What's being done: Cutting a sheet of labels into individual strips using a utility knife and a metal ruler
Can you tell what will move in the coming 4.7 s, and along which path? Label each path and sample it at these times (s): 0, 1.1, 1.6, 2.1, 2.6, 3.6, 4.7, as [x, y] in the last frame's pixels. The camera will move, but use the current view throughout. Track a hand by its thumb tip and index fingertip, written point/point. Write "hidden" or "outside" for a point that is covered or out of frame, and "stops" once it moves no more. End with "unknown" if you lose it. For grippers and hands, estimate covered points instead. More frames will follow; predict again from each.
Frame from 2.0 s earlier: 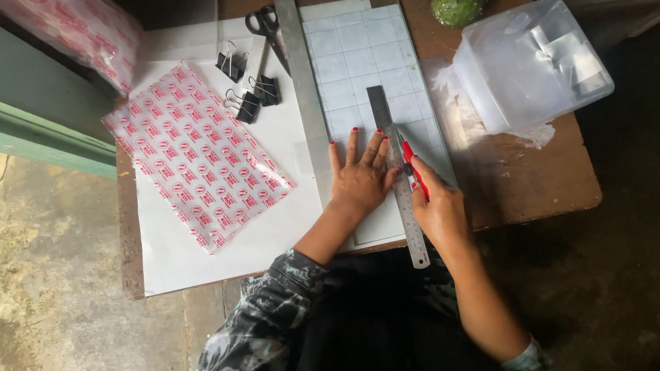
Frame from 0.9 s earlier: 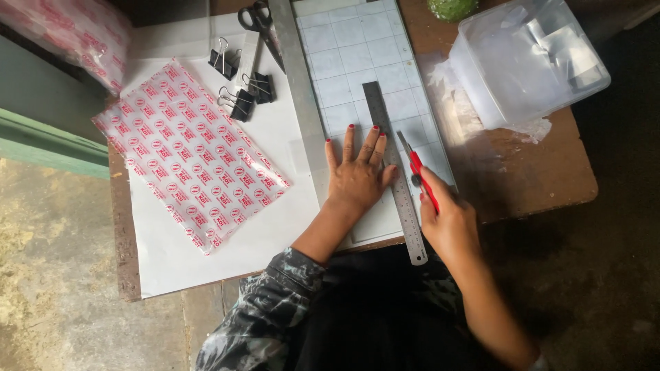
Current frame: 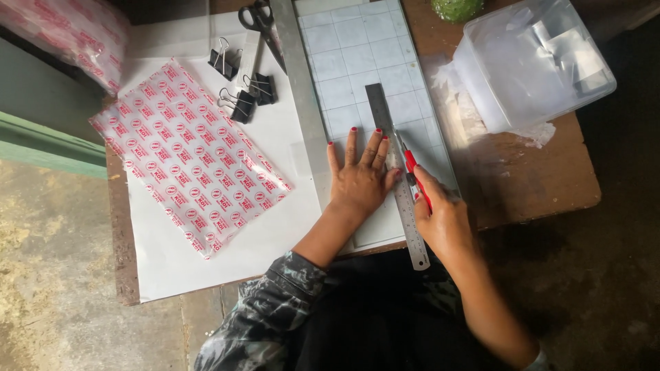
red utility knife: [412, 167] [414, 167] [413, 168] [425, 193] [410, 152] [418, 198] [394, 122]
right hand: [420, 195]/[412, 166] [422, 193]/[415, 166] [421, 196]/[413, 167] [434, 224]/[429, 196] [416, 178]/[410, 149] [425, 228]/[418, 200] [420, 150]/[418, 133]

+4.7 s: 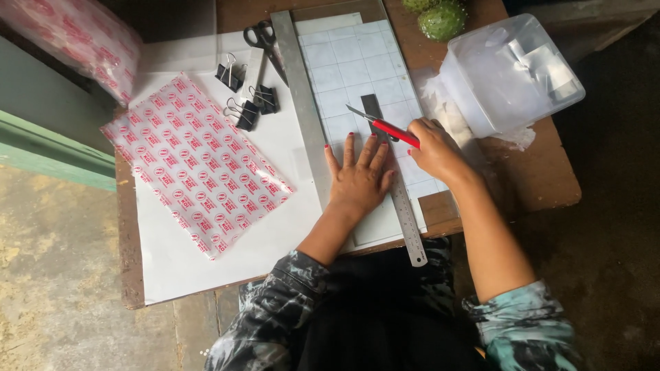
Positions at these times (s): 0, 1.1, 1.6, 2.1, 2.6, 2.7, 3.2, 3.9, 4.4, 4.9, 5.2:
red utility knife: [388, 128] [405, 139] [397, 144] [538, 39] [465, 230] [451, 234] [556, 235] [566, 249] [549, 244] [514, 236] [510, 235]
metal ruler with hanging hole: [394, 180] [393, 180] [393, 180] [393, 181] [393, 180] [393, 181] [480, 142] [493, 153] [477, 158] [438, 167] [431, 167]
left hand: [391, 174]/[385, 147] [390, 175]/[385, 146] [390, 175]/[385, 147] [391, 173]/[383, 144] [384, 166]/[379, 136] [376, 165]/[372, 137] [373, 185]/[362, 155] [399, 179]/[385, 149] stops
right hand: [413, 154]/[411, 137] [420, 167]/[422, 156] [419, 166]/[417, 156] [518, 87]/[534, 74] [442, 242]/[442, 241] [422, 258]/[423, 257] [484, 247]/[502, 249] [494, 255]/[511, 259] [483, 252]/[499, 257] [460, 251]/[475, 255] [454, 250]/[470, 253]

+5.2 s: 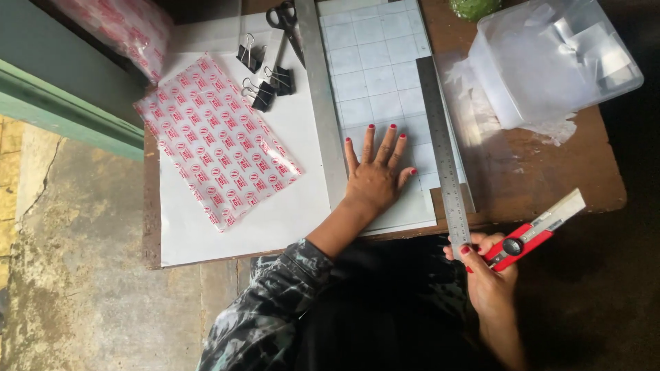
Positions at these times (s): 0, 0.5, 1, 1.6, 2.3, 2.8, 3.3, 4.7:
red utility knife: [528, 237] [463, 228] [465, 227] [465, 225] [457, 167] [425, 146] [417, 148] [418, 143]
metal ruler with hanging hole: [442, 158] [397, 171] [402, 169] [404, 168] stops
left hand: [413, 170]/[404, 136] [396, 150]/[389, 119] [399, 153]/[392, 124] [399, 155]/[397, 128] [402, 154]/[397, 128] stops
right hand: [465, 248]/[481, 253] [420, 248]/[433, 254] [421, 246]/[431, 250] [422, 245]/[431, 248] [454, 195]/[466, 173] [429, 172]/[429, 148] [424, 181]/[421, 156] [425, 172]/[423, 147]

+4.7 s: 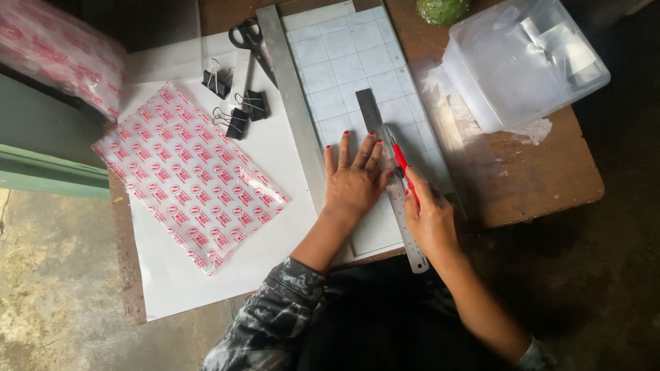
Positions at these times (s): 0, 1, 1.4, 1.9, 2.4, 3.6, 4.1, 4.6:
red utility knife: [401, 161] [445, 201] [406, 148] [418, 123] [539, 73] [587, 274] [580, 279] [549, 269]
metal ruler with hanging hole: [392, 181] [389, 183] [390, 185] [390, 185] [391, 185] [492, 156] [488, 161] [463, 165]
left hand: [389, 173]/[379, 144] [386, 174]/[377, 146] [386, 173]/[379, 140] [380, 170]/[374, 135] [369, 167]/[363, 133] [401, 185]/[387, 154] [411, 183]/[398, 150] [411, 182]/[396, 149]
right hand: [411, 189]/[406, 165] [447, 233]/[462, 205] [413, 173]/[428, 154] [426, 146]/[433, 139] [516, 105]/[538, 107] [505, 265]/[530, 274] [502, 268]/[527, 280] [482, 264]/[503, 275]

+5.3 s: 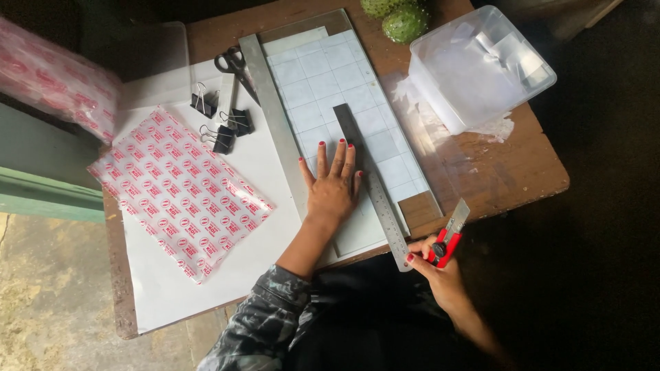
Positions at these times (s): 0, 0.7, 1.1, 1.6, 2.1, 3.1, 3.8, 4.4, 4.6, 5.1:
red utility knife: [447, 240] [443, 239] [443, 240] [442, 241] [441, 242] [416, 183] [378, 160] [388, 189] [395, 203] [377, 154]
right hand: [409, 257]/[425, 259] [408, 257]/[423, 260] [408, 258]/[423, 261] [408, 259]/[422, 260] [407, 259]/[420, 260] [417, 213]/[424, 186] [386, 183]/[379, 158] [402, 218]/[395, 189] [403, 231]/[398, 201] [384, 174]/[376, 148]

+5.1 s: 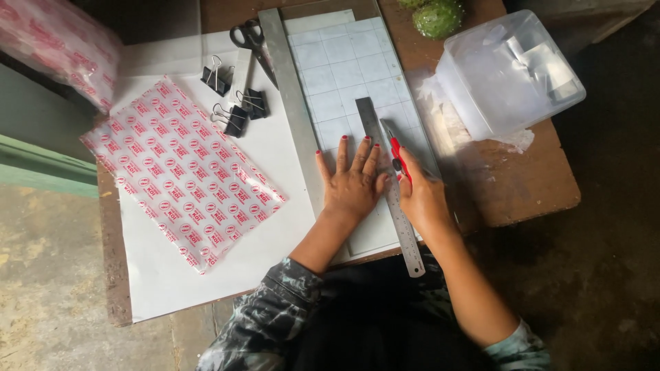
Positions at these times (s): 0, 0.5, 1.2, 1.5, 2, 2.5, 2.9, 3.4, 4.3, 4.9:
red utility knife: [397, 154] [400, 178] [430, 195] [405, 125] [402, 109] [570, 76] [448, 239] [573, 261] [541, 264] [537, 267]
metal ruler with hanging hole: [390, 188] [388, 185] [389, 186] [389, 188] [389, 186] [389, 186] [389, 185] [507, 141] [469, 172] [467, 170]
left hand: [384, 175]/[376, 149] [383, 176]/[374, 149] [382, 177]/[375, 149] [384, 177]/[377, 149] [383, 176]/[376, 148] [384, 171]/[376, 137] [353, 167]/[356, 144] [384, 197]/[372, 164] [399, 190]/[393, 157] [397, 192]/[390, 159]
right hand: [401, 174]/[397, 147] [405, 203]/[401, 174] [434, 225]/[439, 191] [404, 157]/[415, 133] [410, 142]/[413, 130] [515, 119]/[545, 113] [411, 267]/[428, 269] [500, 259]/[519, 265] [480, 271]/[497, 277] [476, 270]/[494, 276]

